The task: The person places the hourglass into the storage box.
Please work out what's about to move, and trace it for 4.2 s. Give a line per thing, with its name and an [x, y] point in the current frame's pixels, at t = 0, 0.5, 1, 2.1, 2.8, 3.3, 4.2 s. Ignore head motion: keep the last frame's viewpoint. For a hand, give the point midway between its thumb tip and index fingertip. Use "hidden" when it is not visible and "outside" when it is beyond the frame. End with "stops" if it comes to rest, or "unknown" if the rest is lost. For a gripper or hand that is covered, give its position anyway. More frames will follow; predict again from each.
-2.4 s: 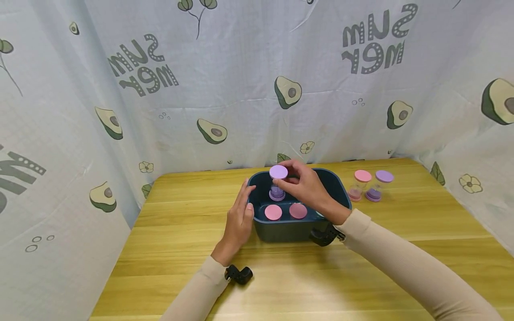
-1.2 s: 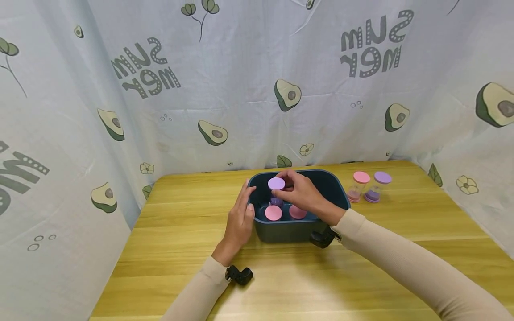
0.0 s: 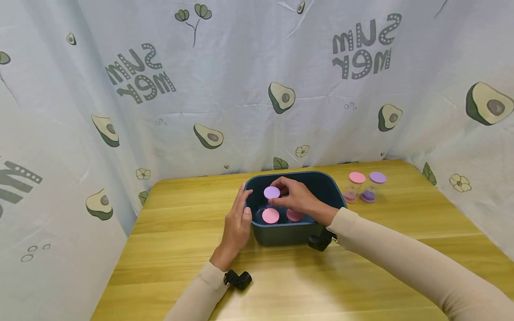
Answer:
right hand: [279, 196] [280, 198] [281, 199] [281, 200] [282, 191] [284, 187] [306, 187]

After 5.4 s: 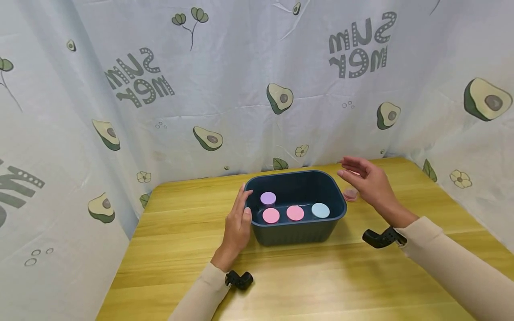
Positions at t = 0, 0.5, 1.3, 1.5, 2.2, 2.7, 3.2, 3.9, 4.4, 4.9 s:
right hand: [352, 166] [361, 164] [367, 166] [367, 166] [368, 169] [366, 171] [366, 175] [365, 178] [364, 176] [361, 174]

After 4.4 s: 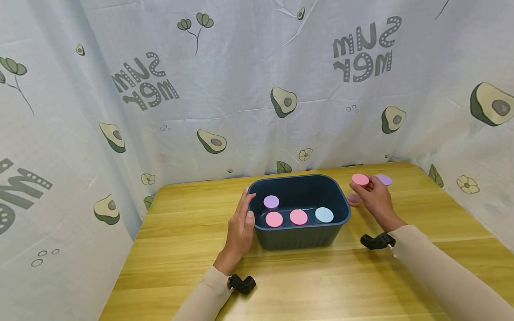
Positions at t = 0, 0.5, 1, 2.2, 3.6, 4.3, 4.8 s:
pink hourglass: [357, 190] [355, 187] [350, 184] [346, 169] [333, 161] [312, 173] [305, 179]
right hand: [369, 180] [365, 178] [362, 174] [360, 157] [346, 150] [322, 162] [314, 168]

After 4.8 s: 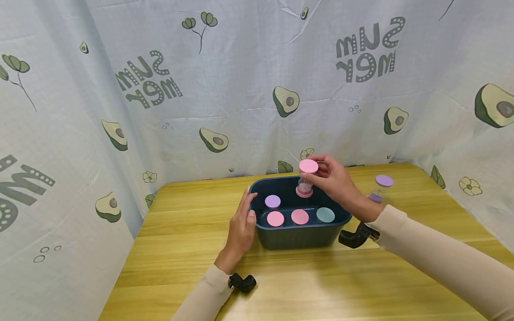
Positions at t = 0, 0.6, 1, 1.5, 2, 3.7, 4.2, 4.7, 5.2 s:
pink hourglass: [307, 178] [302, 185] [299, 188] [299, 191] [297, 194] [297, 200] stops
right hand: [316, 168] [310, 176] [306, 180] [305, 184] [304, 187] [306, 198] stops

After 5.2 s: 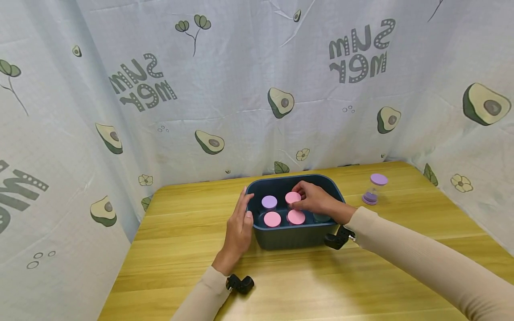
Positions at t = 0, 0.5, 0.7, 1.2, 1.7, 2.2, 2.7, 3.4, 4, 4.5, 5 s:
right hand: [302, 200] [302, 200] [302, 198] [304, 191] [312, 186] [324, 180] [339, 175] [366, 166] [384, 163] [390, 164] [392, 168]

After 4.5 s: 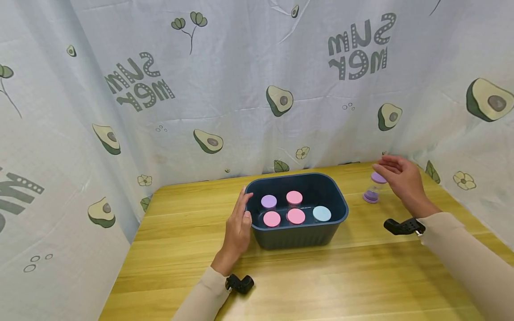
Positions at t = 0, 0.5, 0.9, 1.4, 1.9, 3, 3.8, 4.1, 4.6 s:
purple hourglass: [375, 187] [375, 187] [375, 187] [374, 188] [375, 187] [371, 184] [361, 181] [360, 177] [355, 172]
right hand: [391, 163] [393, 166] [393, 169] [390, 175] [388, 180] [384, 174] [379, 168] [377, 164] [372, 160]

